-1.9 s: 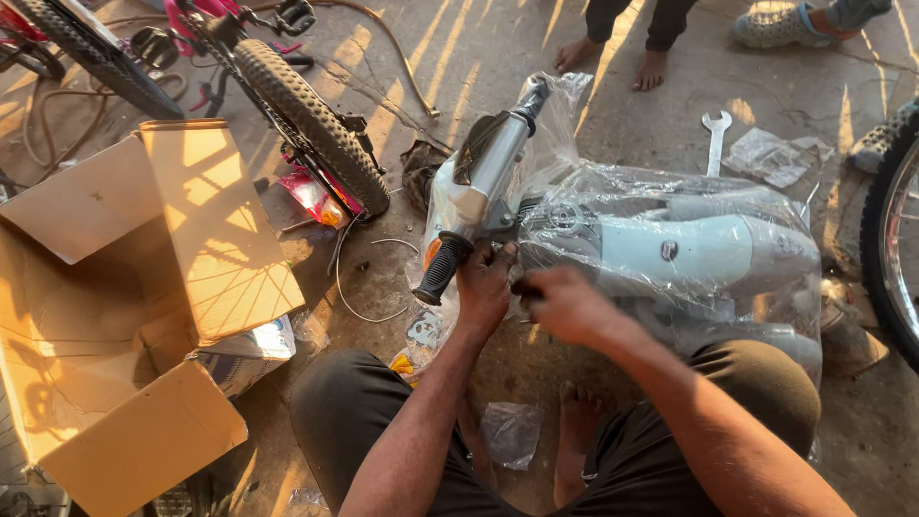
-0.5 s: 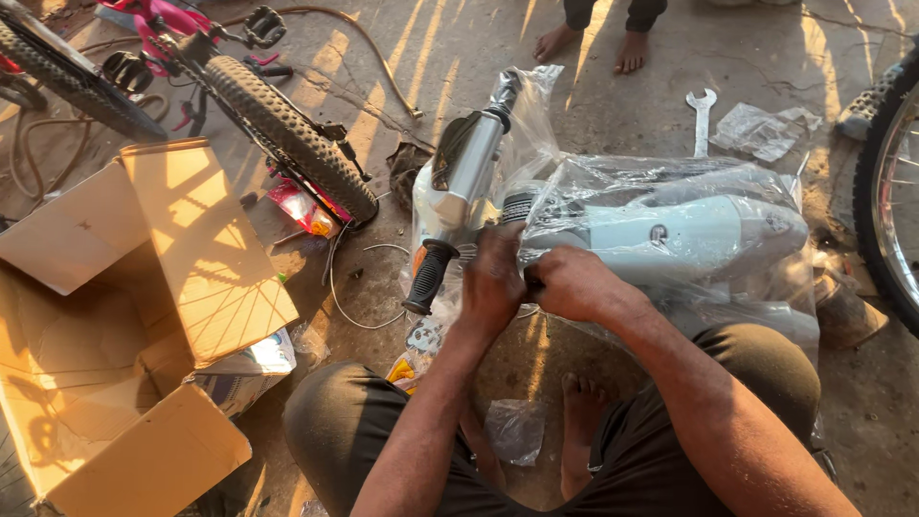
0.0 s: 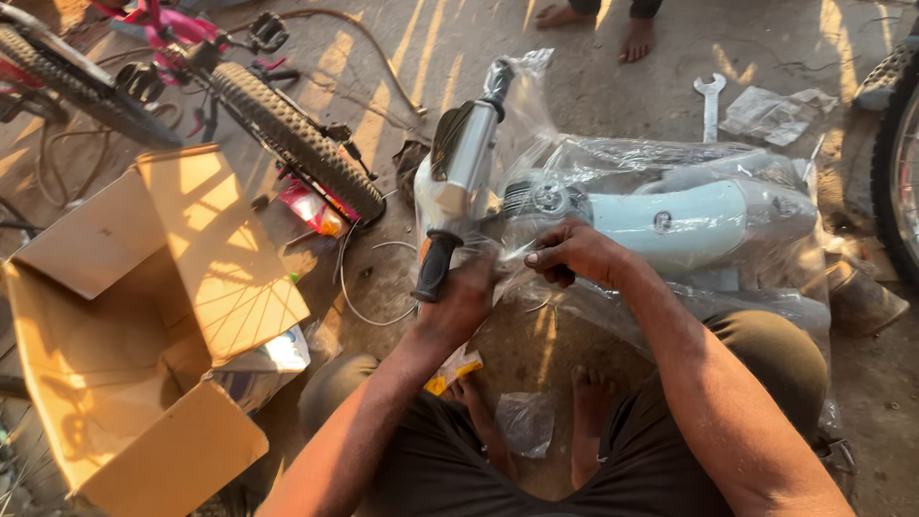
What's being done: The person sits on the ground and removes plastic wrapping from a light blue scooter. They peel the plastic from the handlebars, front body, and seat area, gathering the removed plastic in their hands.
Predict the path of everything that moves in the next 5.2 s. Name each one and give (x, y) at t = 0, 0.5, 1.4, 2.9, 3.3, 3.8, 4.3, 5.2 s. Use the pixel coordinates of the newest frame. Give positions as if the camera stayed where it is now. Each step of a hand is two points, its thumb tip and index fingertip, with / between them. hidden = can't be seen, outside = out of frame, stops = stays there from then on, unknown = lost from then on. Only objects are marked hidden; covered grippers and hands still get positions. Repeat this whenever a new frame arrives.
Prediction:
left hand: (501, 274)/(497, 246) (525, 241)/(516, 239) (526, 256)/(522, 254) (520, 282)/(516, 294) (490, 297)/(489, 289) (505, 257)/(504, 268) (506, 286)/(507, 257) (501, 246)/(514, 257)
right hand: (528, 260)/(541, 272) (532, 265)/(545, 274) (524, 228)/(529, 247) (514, 243)/(521, 255) (506, 255)/(519, 263) (542, 291)/(524, 270) (541, 287)/(541, 288) (536, 284)/(552, 303)

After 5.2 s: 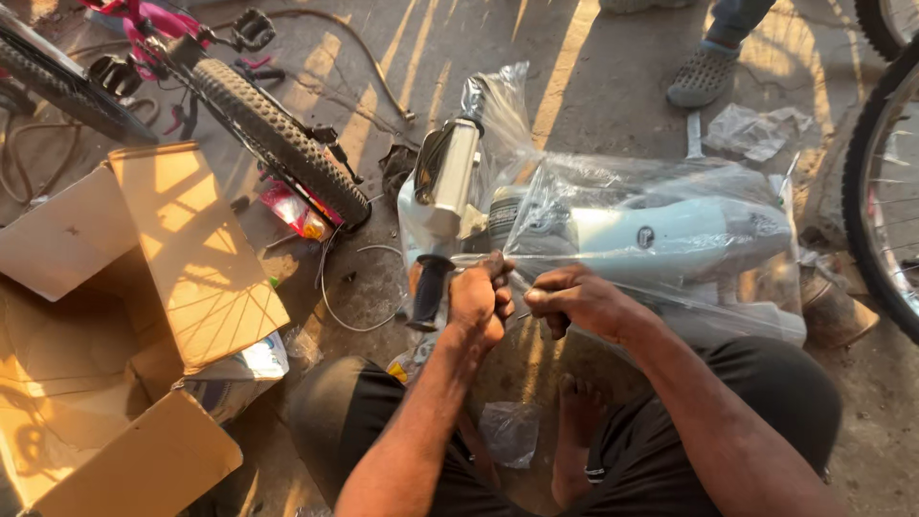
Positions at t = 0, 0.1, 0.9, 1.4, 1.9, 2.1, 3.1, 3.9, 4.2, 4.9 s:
left hand: (496, 253)/(509, 265) (486, 245)/(502, 256) (503, 270)/(510, 282) (507, 282)/(502, 280) (504, 277)/(498, 254) (502, 278)/(499, 248) (508, 268)/(510, 270) (515, 266)/(512, 279) (516, 270)/(511, 275) (508, 251)/(509, 266)
right hand: (532, 292)/(547, 312) (534, 281)/(542, 301) (513, 270)/(519, 271) (507, 262)/(507, 254) (512, 260)/(512, 249) (511, 260)/(512, 250) (511, 273)/(509, 241) (519, 285)/(523, 278) (523, 289)/(528, 287) (509, 280)/(508, 274)

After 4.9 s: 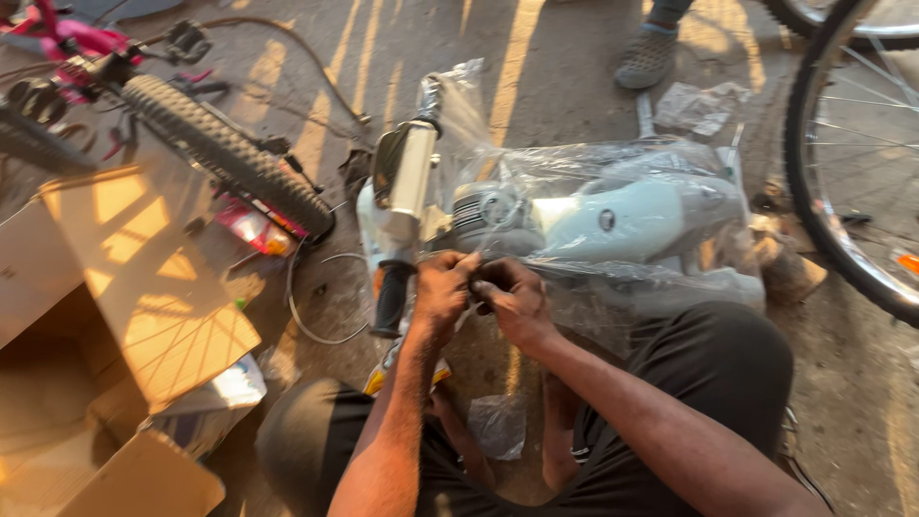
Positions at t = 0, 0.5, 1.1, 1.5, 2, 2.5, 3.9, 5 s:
left hand: (473, 253)/(476, 268) (479, 269)/(471, 276) (479, 268)/(476, 273) (490, 270)/(477, 275) (489, 282)/(476, 259) (503, 303)/(496, 295) (483, 286)/(481, 284) (480, 303)/(475, 295)
right hand: (477, 282)/(476, 276) (495, 291)/(499, 293) (498, 291)/(499, 288) (498, 293)/(503, 299) (503, 257)/(499, 274) (512, 246)/(514, 259) (512, 285)/(524, 289) (484, 277)/(487, 270)

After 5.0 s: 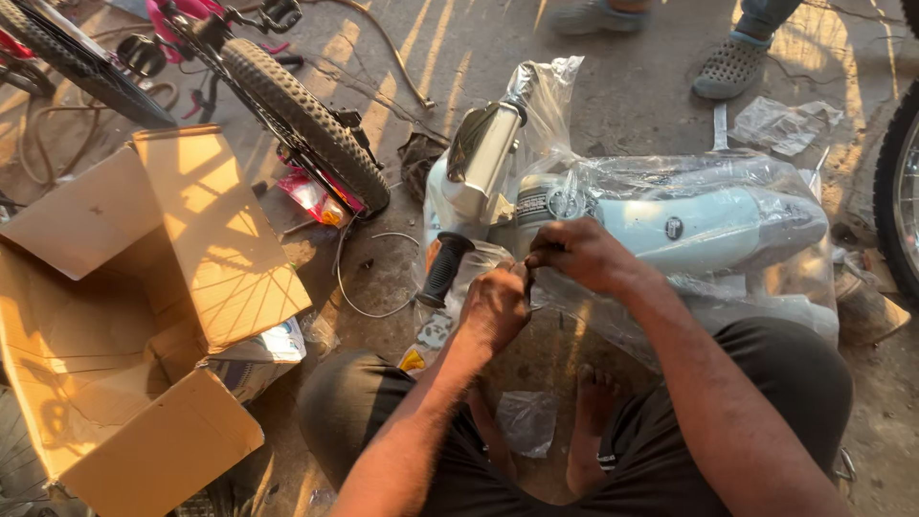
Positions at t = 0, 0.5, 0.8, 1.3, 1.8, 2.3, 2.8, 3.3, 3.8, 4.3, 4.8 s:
clear plastic wrapping: (642, 233) (638, 231) (639, 226) (638, 226) (639, 224) (640, 227) (639, 223) (640, 230) (640, 235) (637, 225) (623, 216)
left hand: (524, 285)/(520, 277) (518, 273)/(519, 258) (515, 273)/(520, 251) (512, 276)/(510, 260) (527, 274)/(525, 268) (526, 268)/(529, 260) (525, 266)/(519, 265) (524, 247)/(515, 254) (528, 263)/(513, 281) (513, 255)/(515, 271) (500, 241)/(504, 258)
right hand: (533, 258)/(537, 252) (531, 244)/(526, 237) (552, 274)/(551, 246) (507, 288)/(495, 292) (533, 280)/(524, 280) (535, 279)/(527, 284) (538, 269)/(534, 270) (545, 280)/(539, 287) (540, 285)/(542, 284) (540, 282)/(540, 286) (545, 291)/(527, 277)

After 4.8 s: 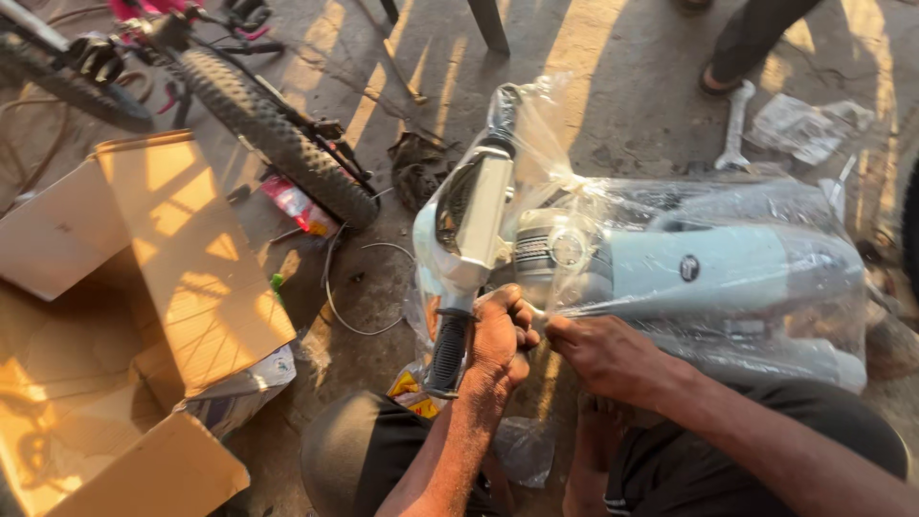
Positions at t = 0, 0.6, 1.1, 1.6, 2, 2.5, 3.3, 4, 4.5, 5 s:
clear plastic wrapping: (653, 269) (662, 284) (678, 299) (676, 305) (668, 295) (652, 288) (676, 313) (676, 326) stops
light blue toy scooter: (623, 264) (628, 277) (634, 280) (634, 280) (634, 280) (621, 284) (634, 294) stops
left hand: (514, 287)/(518, 308) (539, 343)/(532, 335) (538, 347)/(535, 344) (532, 350)/(542, 357) (532, 344)/(542, 352) (516, 328)/(528, 331) (555, 343)/(559, 346) (549, 341)/(559, 338) (537, 322)/(555, 339) (536, 333)/(551, 340)
right hand: (562, 346)/(543, 330) (560, 327)/(563, 334) (558, 312)/(562, 319) (566, 361)/(566, 362) (562, 336)/(564, 352) (574, 366)/(578, 358) (545, 322)/(554, 318) (554, 352)/(551, 331) (559, 345)/(553, 329) (556, 338)/(554, 327)

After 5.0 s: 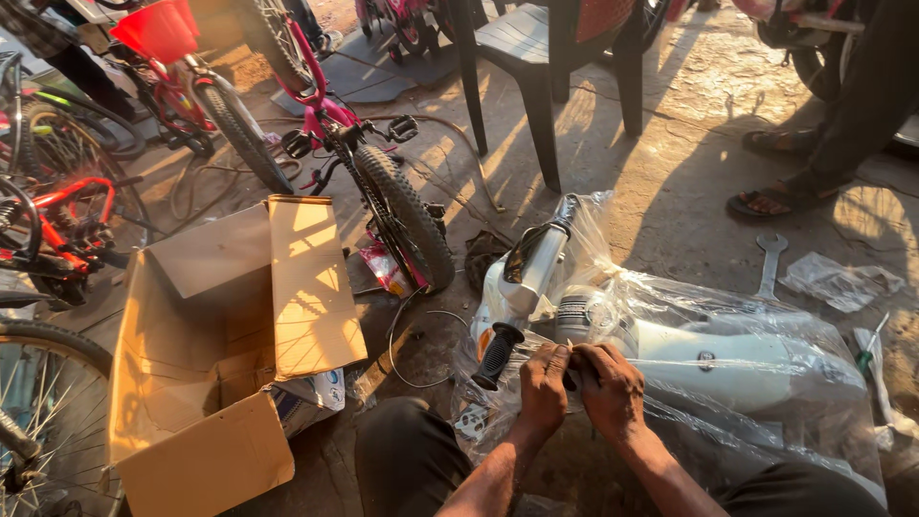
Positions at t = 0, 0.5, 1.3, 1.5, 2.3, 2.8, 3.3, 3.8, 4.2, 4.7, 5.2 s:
left hand: (562, 351)/(574, 363) (572, 357)/(569, 342) (567, 362)/(577, 344) (561, 368)/(571, 343) (569, 343)/(571, 355) (568, 355)/(571, 362) (568, 369)/(570, 356) (558, 373)/(565, 356) (570, 370)/(572, 359) (570, 353)/(567, 361) (562, 352)/(566, 361)
right hand: (578, 361)/(577, 351) (586, 363)/(585, 350) (584, 362)/(581, 354) (586, 362)/(583, 353) (578, 384)/(570, 375) (583, 371)/(579, 360) (580, 353)/(578, 350) (582, 358)/(570, 351) (582, 365)/(572, 352) (568, 377)/(575, 368) (568, 370)/(570, 369)

